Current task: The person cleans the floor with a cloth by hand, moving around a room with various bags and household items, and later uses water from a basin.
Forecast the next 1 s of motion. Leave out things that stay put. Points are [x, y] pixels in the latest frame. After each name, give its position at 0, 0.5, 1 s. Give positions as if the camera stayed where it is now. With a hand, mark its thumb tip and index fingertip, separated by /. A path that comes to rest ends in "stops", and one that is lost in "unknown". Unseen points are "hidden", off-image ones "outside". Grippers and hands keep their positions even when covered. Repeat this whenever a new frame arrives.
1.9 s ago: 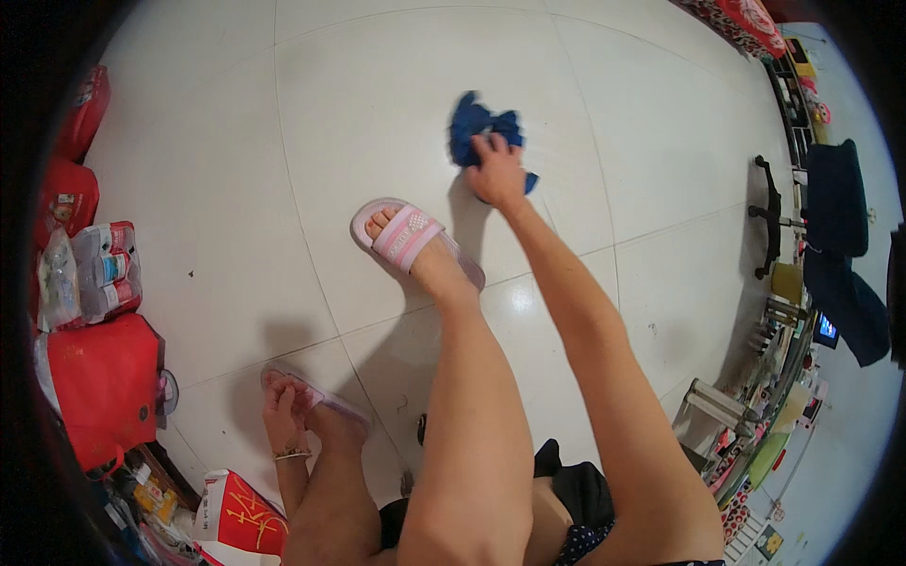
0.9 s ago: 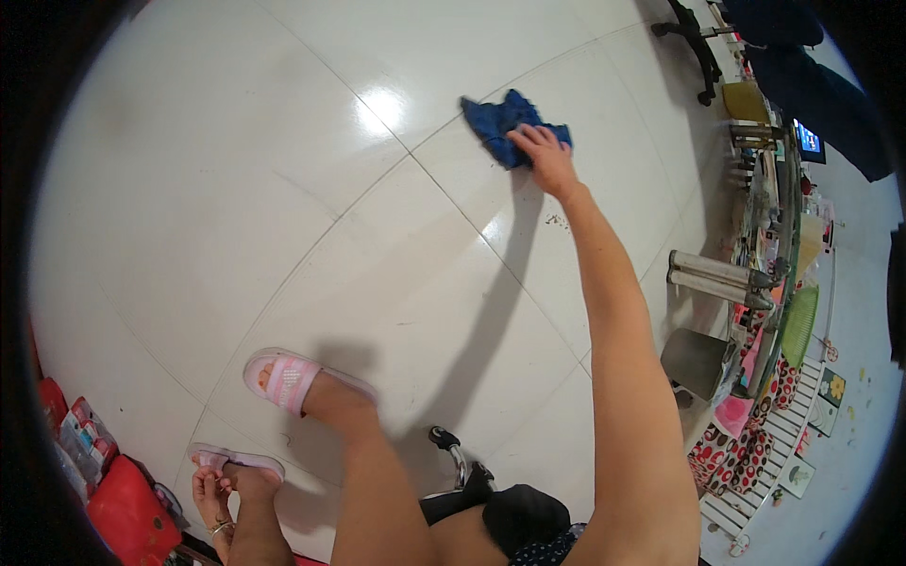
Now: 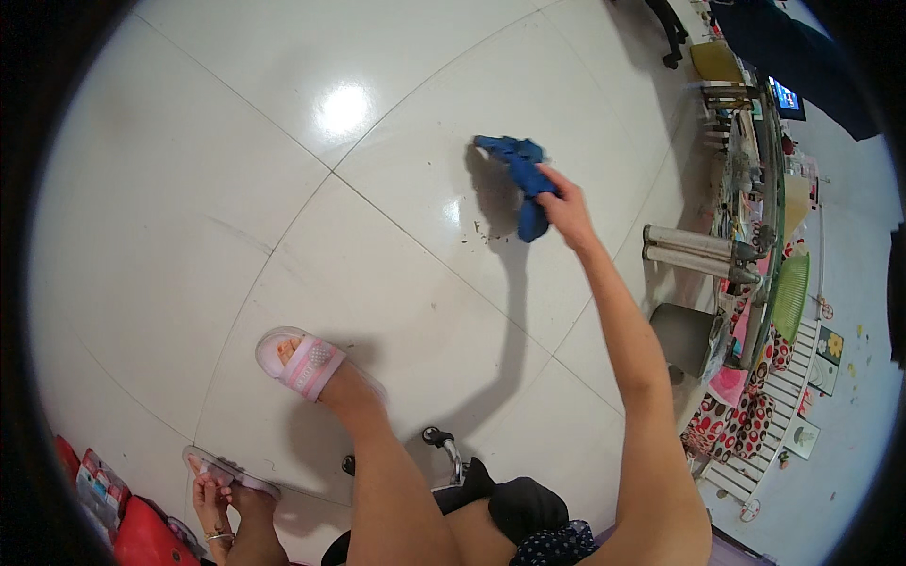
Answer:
blue cleaning cloth: [525, 177] [583, 207] [507, 132]
right hand: [543, 197]/[537, 170] [584, 207]/[590, 193] [505, 131]/[506, 113]

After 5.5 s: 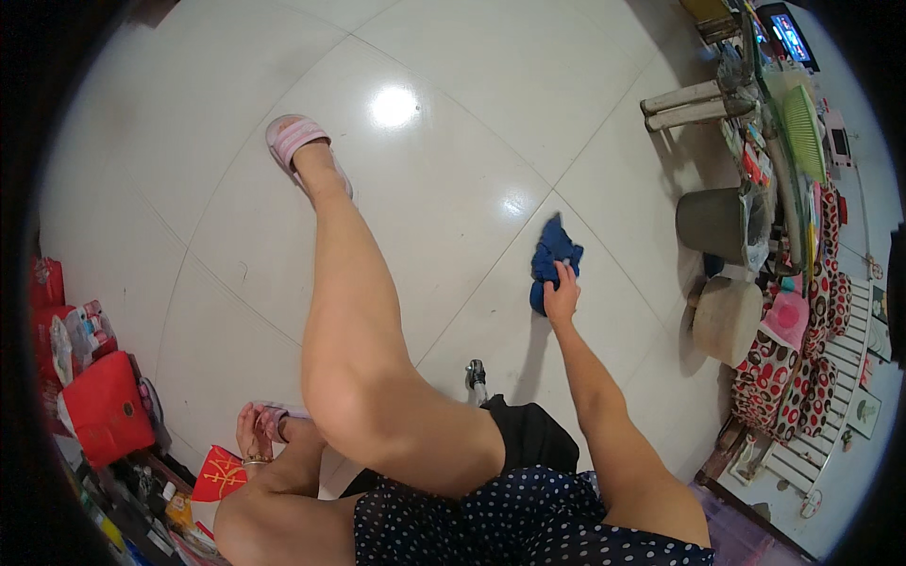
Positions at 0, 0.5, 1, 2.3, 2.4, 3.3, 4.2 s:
blue cleaning cloth: [553, 260] [544, 239] [481, 133] [203, 351] [206, 333] [467, 84] [177, 396]
red and white paper bag: [219, 488] [219, 488] [219, 488] [219, 488] [219, 488] [219, 488] [237, 516]
left hand: [274, 411]/[275, 403] [296, 417]/[298, 411] [260, 420]/[262, 413] [255, 419]/[257, 411] [253, 421]/[256, 413] [244, 415]/[242, 412] [240, 494]/[236, 498]
right hand: [548, 281]/[553, 260] [543, 226]/[559, 230] [474, 135]/[487, 119] [216, 351]/[211, 361] [221, 327]/[215, 340] [454, 80]/[465, 64] [189, 398]/[181, 400]

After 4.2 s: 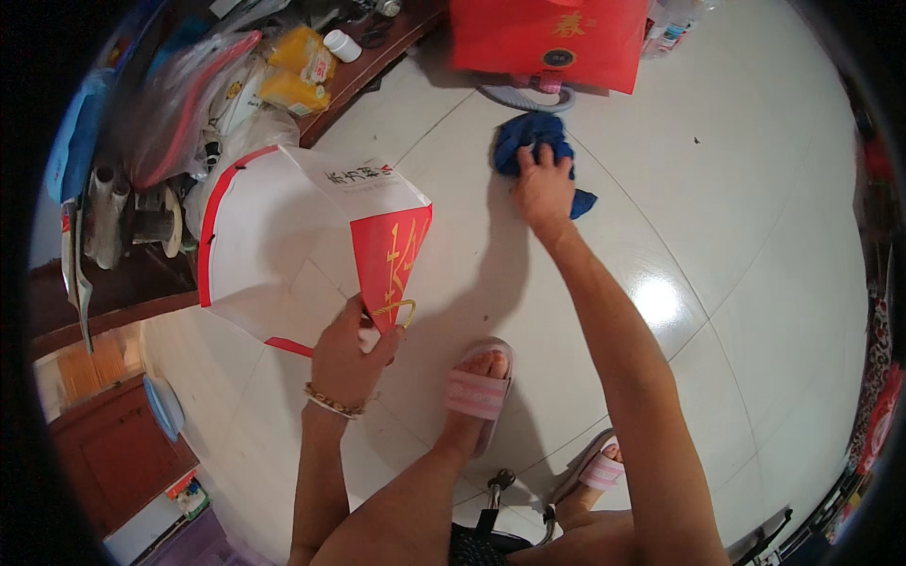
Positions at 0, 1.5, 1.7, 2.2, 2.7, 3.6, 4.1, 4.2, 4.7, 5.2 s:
blue cleaning cloth: [535, 153] [352, 227] [364, 286] [626, 293] [677, 319] stops
red and white paper bag: [314, 248] [283, 416] [278, 416] [257, 377] [267, 388] [266, 375] stops
small pink wrapper: hidden hidden hidden hidden hidden hidden hidden [350, 162] [583, 370] [591, 342]
left hand: [390, 329]/[369, 294] [305, 481]/[291, 469] [298, 478]/[287, 466] [258, 440]/[245, 426] [325, 372]/[316, 348] [345, 151]/[326, 147] [343, 161]/[338, 157] [361, 175]/[359, 162] [570, 393]/[591, 380] [484, 369]/[493, 355]
right hand: [528, 182]/[525, 155] [352, 255]/[344, 246] [379, 312]/[365, 311] [638, 330]/[627, 307] [665, 354]/[677, 327] [668, 361]/[678, 332] [667, 361]/[679, 330] [665, 360]/[678, 329] [662, 357]/[676, 328] [663, 348]/[679, 322]

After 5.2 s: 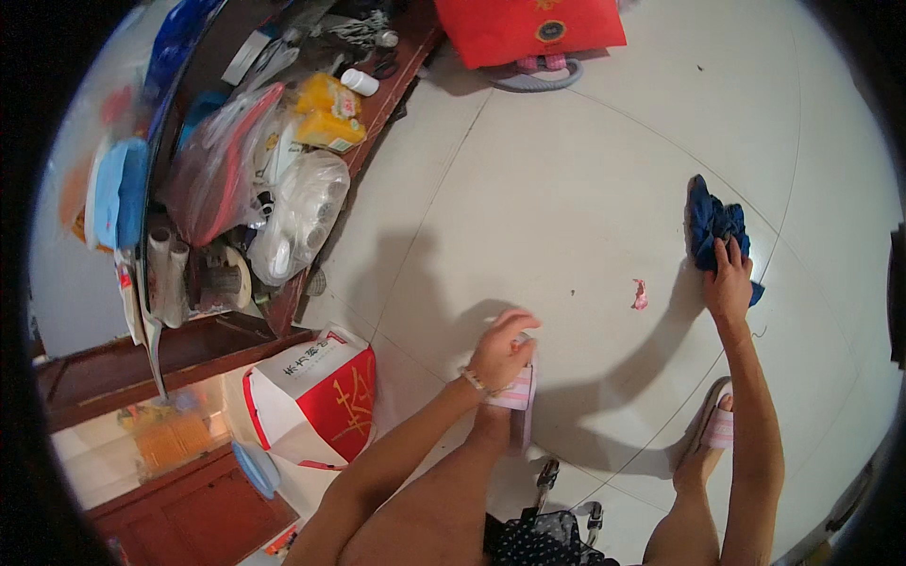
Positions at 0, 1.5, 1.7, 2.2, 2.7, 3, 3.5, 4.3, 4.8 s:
blue cleaning cloth: [718, 233] [476, 257] [579, 239] [599, 357] [647, 233] [646, 228] [527, 317] [756, 194] [733, 94]
red and white paper bag: [311, 396] [308, 396] [311, 393] [346, 384] [402, 324] [448, 223] [430, 158] [473, 150] [472, 148]
small pink wrapper: [640, 294] hidden [609, 289] [598, 401] hidden hidden hidden hidden hidden
left hand: [530, 343]/[536, 327] [317, 467]/[334, 460] [308, 457]/[324, 461] [344, 467]/[344, 465] [348, 440]/[341, 425] [344, 319]/[343, 304] [363, 239]/[373, 236] [466, 332]/[466, 328] [491, 333]/[489, 329]
right hand: [714, 275]/[718, 240] [517, 293]/[486, 280] [614, 262]/[586, 258] [616, 387]/[602, 374] [679, 270]/[662, 237] [615, 240]/[600, 213] [548, 346]/[534, 348] [783, 227]/[773, 198] [731, 95]/[725, 78]

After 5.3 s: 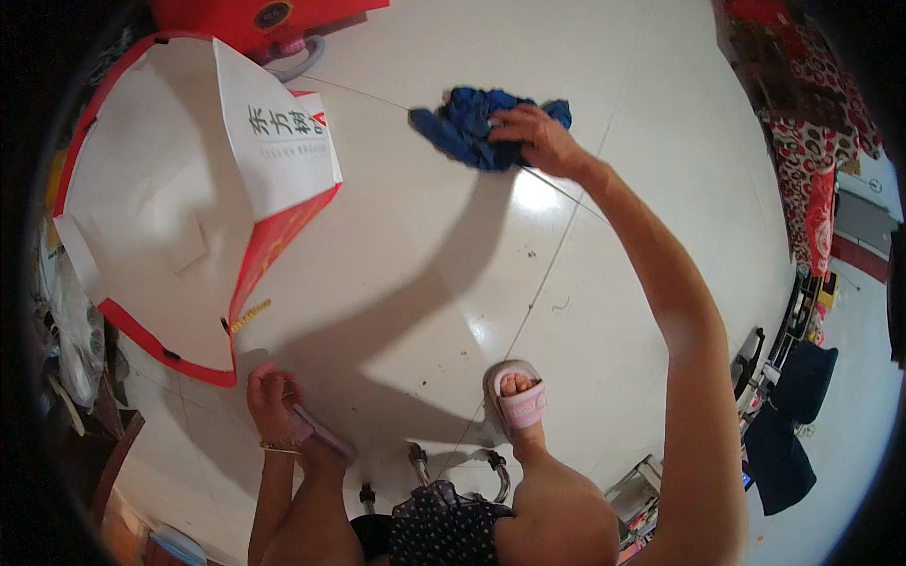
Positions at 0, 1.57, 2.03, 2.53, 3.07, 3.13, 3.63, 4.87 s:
blue cleaning cloth: [481, 126] [623, 412] [601, 408] [662, 318] [547, 269] [517, 295] [608, 358] [570, 226]
left hand: [275, 374]/[273, 364] [290, 378]/[284, 361] [290, 386]/[280, 367] [296, 398]/[283, 378] [308, 405]/[296, 385] [304, 405]/[293, 385] [304, 409]/[294, 389] [307, 397]/[299, 382]
right hand: [532, 143]/[495, 137] [622, 423]/[632, 410] [598, 403]/[611, 402] [664, 306]/[673, 307] [545, 300]/[535, 281] [526, 323]/[511, 309] [596, 383]/[605, 369] [574, 255]/[569, 231]

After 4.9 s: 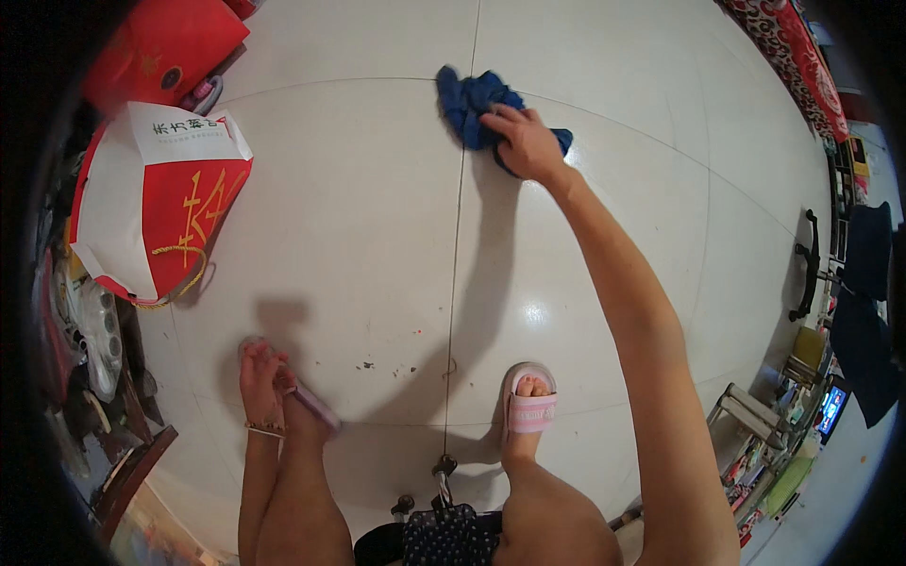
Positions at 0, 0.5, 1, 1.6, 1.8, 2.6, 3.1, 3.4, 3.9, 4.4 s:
blue cleaning cloth: [484, 113] [524, 266] [664, 378] [639, 355] [598, 277] [400, 420] [624, 428] [586, 412] [475, 366] [643, 439]
small pink wrapper: hidden hidden [617, 311] [617, 311] [570, 283] [383, 450] stops
left hand: [271, 355]/[266, 344] [261, 364]/[254, 350] [286, 394]/[275, 375] [332, 439]/[326, 425] [325, 445]/[319, 431] [313, 447]/[306, 433] [313, 448]/[306, 436] [314, 447]/[306, 433] [310, 437]/[302, 424] [317, 437]/[308, 423]
right hand: [506, 141]/[486, 118] [543, 301]/[531, 282] [654, 390]/[666, 377] [638, 353]/[650, 342] [589, 291]/[599, 267] [419, 430]/[403, 414] [622, 437]/[631, 422] [574, 417]/[590, 405] [475, 380]/[480, 357] [645, 441]/[651, 436]

